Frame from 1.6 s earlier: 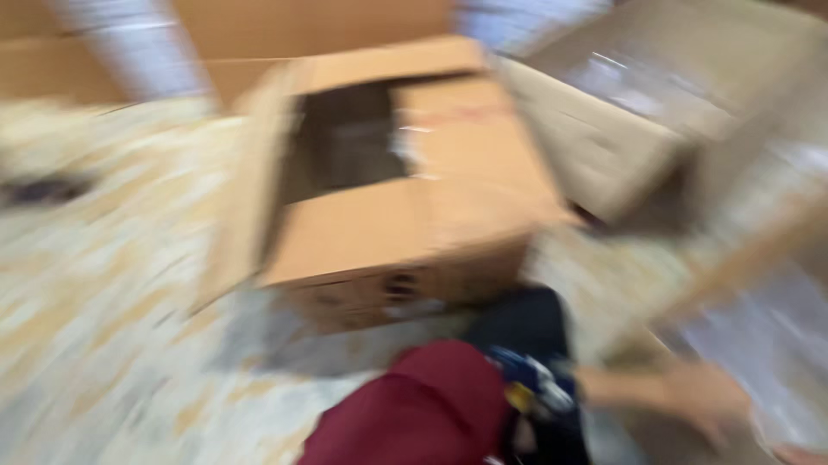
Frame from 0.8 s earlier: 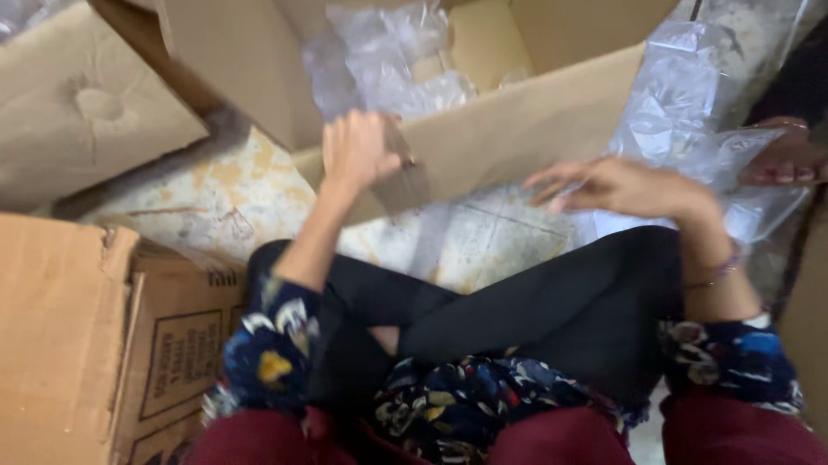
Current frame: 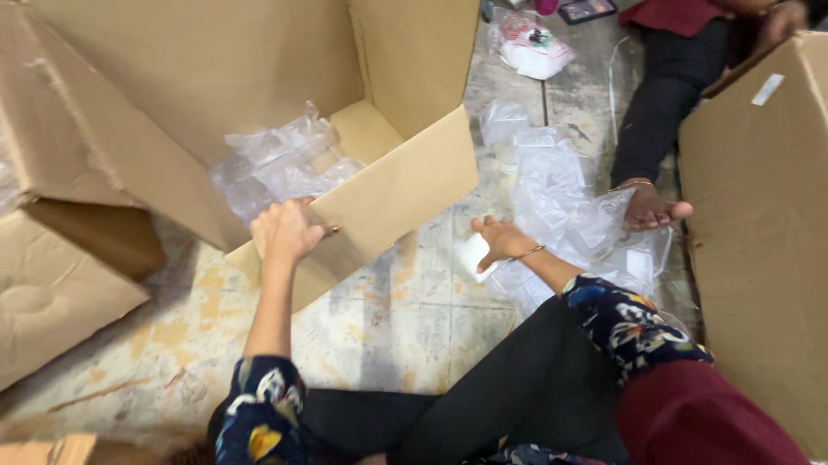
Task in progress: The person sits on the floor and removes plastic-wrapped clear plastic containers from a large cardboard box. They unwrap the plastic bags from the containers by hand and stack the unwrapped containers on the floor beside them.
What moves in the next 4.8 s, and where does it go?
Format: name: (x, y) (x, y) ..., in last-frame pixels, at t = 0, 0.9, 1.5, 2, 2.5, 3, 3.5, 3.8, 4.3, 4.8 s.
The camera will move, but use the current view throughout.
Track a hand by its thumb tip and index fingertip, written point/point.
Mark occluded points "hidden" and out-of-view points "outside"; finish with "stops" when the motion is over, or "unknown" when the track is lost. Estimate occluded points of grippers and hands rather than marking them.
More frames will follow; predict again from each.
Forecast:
large open cardboard box: (285, 129) (417, 165) (392, 195) (419, 163) (421, 171) (437, 161) (432, 190) (402, 158) (397, 117) (423, 117)
plastic-wrapped clear container: (475, 254) (441, 198) (453, 201) stops
plastic-wrapped clear container: hidden hidden hidden hidden hidden hidden hidden (485, 319) (469, 328) (450, 335)
left hand: (329, 227)/(314, 204) (406, 363)/(402, 342) (412, 354)/(405, 331) (440, 292)/(429, 276) (473, 271)/(460, 256) (470, 270)/(459, 254) (407, 259)/(403, 234) (421, 230)/(410, 209) (429, 219)/(413, 205) (428, 248)/(416, 235)
right hand: (474, 274)/(468, 228) (440, 198)/(432, 168) (409, 208)/(404, 183) (437, 359)/(444, 356) (449, 349)/(460, 348) (440, 353)/(451, 350) (482, 324)/(483, 316) (515, 312)/(506, 278) (492, 335)/(458, 299) (472, 347)/(438, 291)

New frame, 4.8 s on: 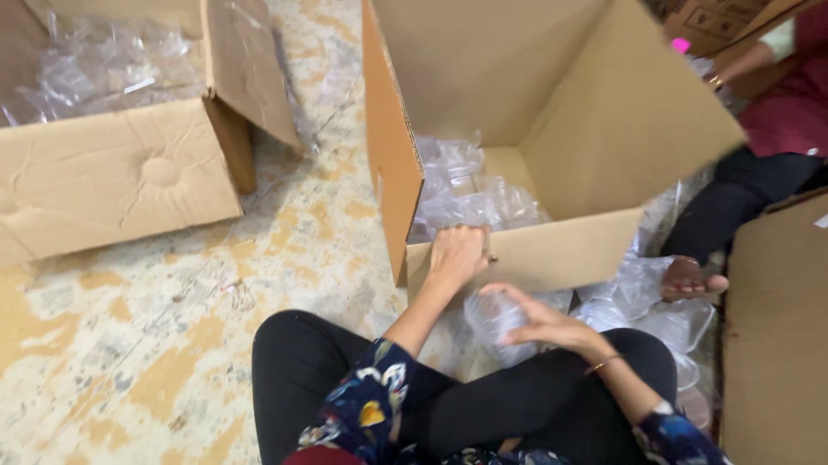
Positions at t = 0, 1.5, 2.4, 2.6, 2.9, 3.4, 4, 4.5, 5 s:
large open cardboard box: (524, 142) (449, 169) (542, 190) (533, 188) (484, 207) (489, 176) (511, 138) (510, 142) (476, 190)
plastic-wrapped clear container: (498, 323) (508, 161) stops
plastic-wrapped clear container: hidden (608, 268) (533, 132) (504, 137) (492, 137) stops
plastic-wrapped clear container: hidden hidden hidden hidden hidden hidden (632, 308) (634, 306) (662, 318)
left hand: (487, 254)/(480, 239) (474, 245)/(458, 229) (475, 350)/(479, 332) (481, 353)/(488, 326) (476, 289)/(461, 273) (477, 251)/(460, 233) (483, 244)/(471, 227) (481, 244)/(469, 225) (478, 252)/(462, 229)
right hand: (509, 344)/(487, 291) (579, 274)/(596, 254) (531, 143)/(546, 144) (500, 154)/(521, 146) (545, 207)/(542, 194) (573, 335)/(589, 316) (617, 347)/(607, 316) (641, 333)/(651, 306) (677, 319)/(698, 256)

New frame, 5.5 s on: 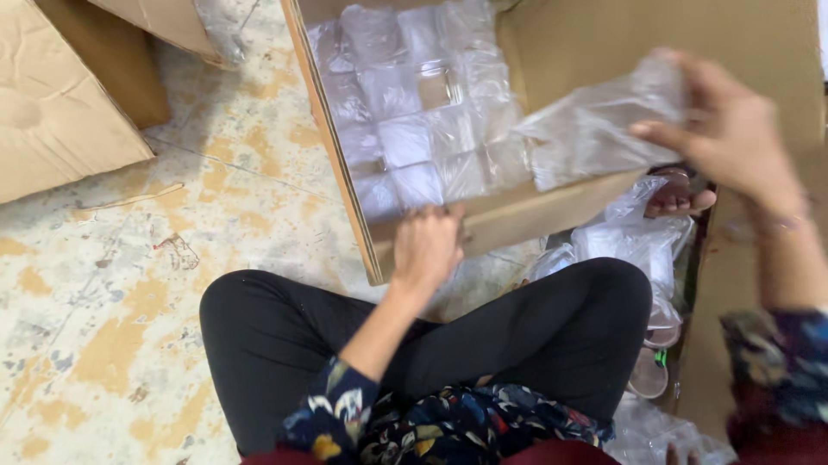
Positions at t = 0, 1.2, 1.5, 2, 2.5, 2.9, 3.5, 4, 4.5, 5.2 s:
large open cardboard box: (498, 103) (484, 137) (480, 146) (441, 144) (453, 121) (474, 86) (462, 44) (473, 20) (477, 52) (546, 90)
plastic-wrapped clear container: (605, 129) (541, 186) (535, 199) (535, 155) stops
plastic-wrapped clear container: hidden hidden hidden hidden (545, 275) (539, 275) (530, 249) (527, 255) (523, 259) (546, 109)
left hand: (465, 236)/(456, 217) (481, 293)/(484, 278) (486, 316)/(486, 310) (465, 256)/(454, 247) (464, 177)/(445, 161) (479, 177)/(465, 160) (476, 161)/(464, 152) (472, 156)/(459, 146) (467, 173)/(443, 160) (455, 274)/(456, 259)
right hand: (638, 135)/(668, 70) (556, 176)/(556, 178) (556, 197)/(537, 182) (499, 142)/(502, 140) (565, 287)/(566, 281) (561, 278)/(548, 268) (546, 254)/(538, 197) (529, 245)/(540, 213) (526, 260)/(531, 221) (555, 125)/(584, 95)

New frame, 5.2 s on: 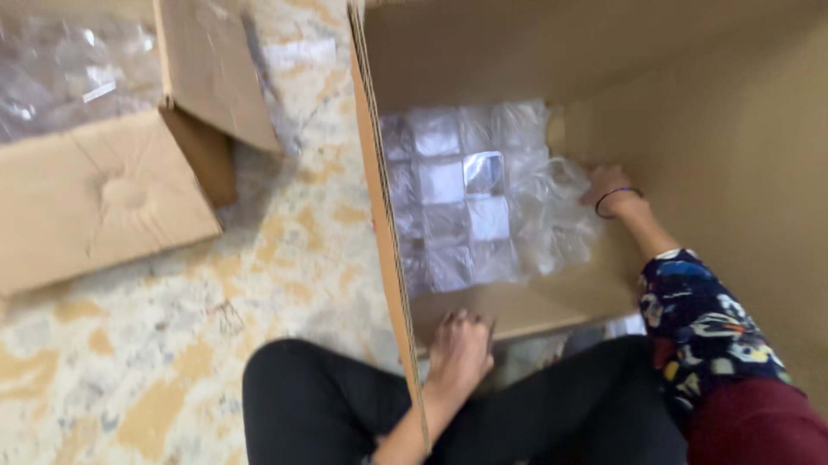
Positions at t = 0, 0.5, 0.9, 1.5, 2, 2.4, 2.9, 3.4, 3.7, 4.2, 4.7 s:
large open cardboard box: (563, 174) (532, 196) (513, 168) (452, 191) (497, 165) (535, 152) (539, 191) (475, 221) (443, 226) (444, 162) (472, 103)
plastic-wrapped clear container: (564, 190) (563, 208) (543, 209) (539, 215) stops
plastic-wrapped clear container: hidden hidden hidden hidden (600, 292) (622, 197) (556, 179) (530, 205) (525, 214) stops
plastic-wrapped clear container: hidden hidden hidden hidden hidden hidden hidden hidden hidden (637, 261) (549, 281)
left hand: (487, 344)/(487, 330) (485, 348)/(489, 327) (495, 329)/(493, 308) (477, 269)/(463, 246) (473, 244)/(461, 222) (478, 281)/(463, 268) (477, 358)/(465, 346) (482, 354)/(481, 340) (483, 333)/(471, 314) (473, 231)/(456, 206) (480, 205)/(463, 186)
right hand: (574, 203)/(598, 177) (574, 203)/(575, 201) (539, 188)/(540, 186) (605, 267)/(604, 265) (621, 307)/(611, 272) (630, 215)/(648, 168) (575, 161)/(577, 160) (527, 184)/(525, 184) (506, 171)/(497, 164) (654, 219)/(652, 228) (537, 292)/(552, 250)

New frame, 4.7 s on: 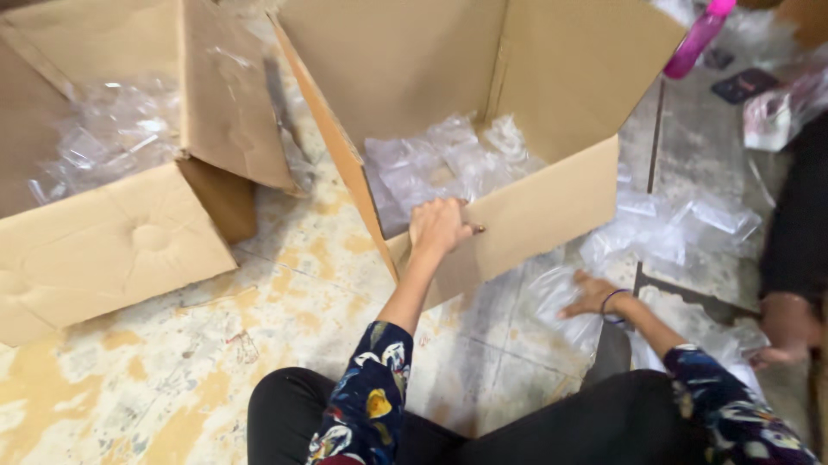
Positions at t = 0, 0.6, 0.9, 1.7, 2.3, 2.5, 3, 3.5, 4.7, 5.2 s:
large open cardboard box: (466, 129) (508, 154) (513, 225) (496, 265) (478, 279) (478, 276) (509, 225) (443, 221) (523, 223) (479, 249)
plastic-wrapped clear container: (567, 304) (612, 164) (524, 163) (531, 192) (531, 199) (526, 203) (519, 203) (529, 168) stops
plastic-wrapped clear container: hidden hidden hidden hidden hidden hidden hidden hidden (485, 288) (398, 323)
left hand: (480, 230)/(464, 211) (485, 305)/(470, 297) (506, 400)/(479, 398) (513, 425)/(506, 419) (507, 427)/(497, 420) (509, 421)/(499, 415) (514, 405)/(501, 398) (468, 314)/(458, 286) (498, 385)/(493, 359) (469, 394)/(462, 371)
right hand: (552, 316)/(569, 271) (607, 195)/(629, 157) (529, 182)/(553, 148) (536, 195)/(539, 179) (529, 205)/(537, 194) (522, 215)/(516, 194) (511, 234)/(507, 211) (637, 294)/(635, 277) (540, 285)/(549, 229) (468, 315)/(463, 284)

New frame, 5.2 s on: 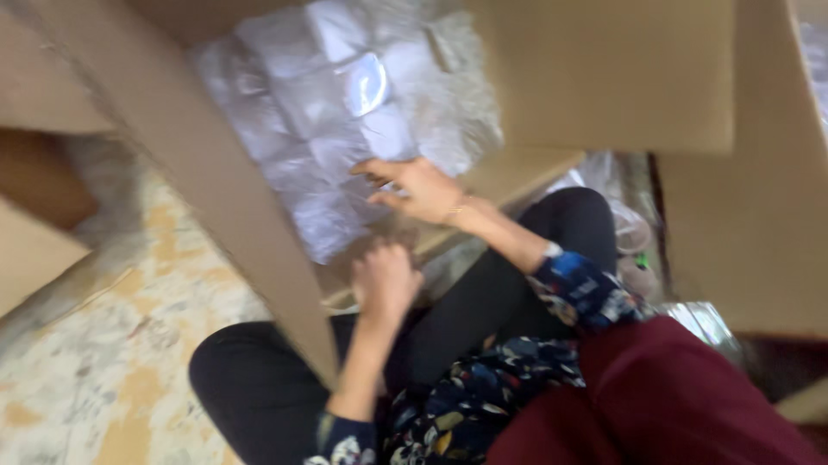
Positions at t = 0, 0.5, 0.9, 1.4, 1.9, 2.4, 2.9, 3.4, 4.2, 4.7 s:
large open cardboard box: (375, 129) (325, 91) (343, 89) (373, 97) (399, 78) (389, 119) (329, 107) (329, 100) (418, 80) (342, 89)
plastic-wrapped clear container: hidden (558, 167) (573, 155) (528, 176) (501, 140) (290, 172) (291, 145) stops
plastic-wrapped clear container: hidden hidden hidden hidden hidden hidden hidden (597, 222) (270, 113) (267, 103)
left hand: (413, 272)/(400, 256) (367, 192)/(356, 167) (374, 191)/(358, 168) (388, 201)/(378, 179) (403, 213)/(396, 192) (414, 264)/(400, 253) (365, 202)/(345, 171) (363, 202)/(341, 170) (430, 273)/(422, 245) (369, 218)/(362, 202)
right hand: (387, 199)/(372, 170) (541, 192)/(550, 156) (572, 157)/(583, 121) (526, 165)/(528, 146) (515, 148)/(499, 89) (321, 183)/(295, 133) (580, 211)/(570, 174) (595, 233)/(594, 215) (289, 95)/(327, 94) (414, 141)/(402, 126)

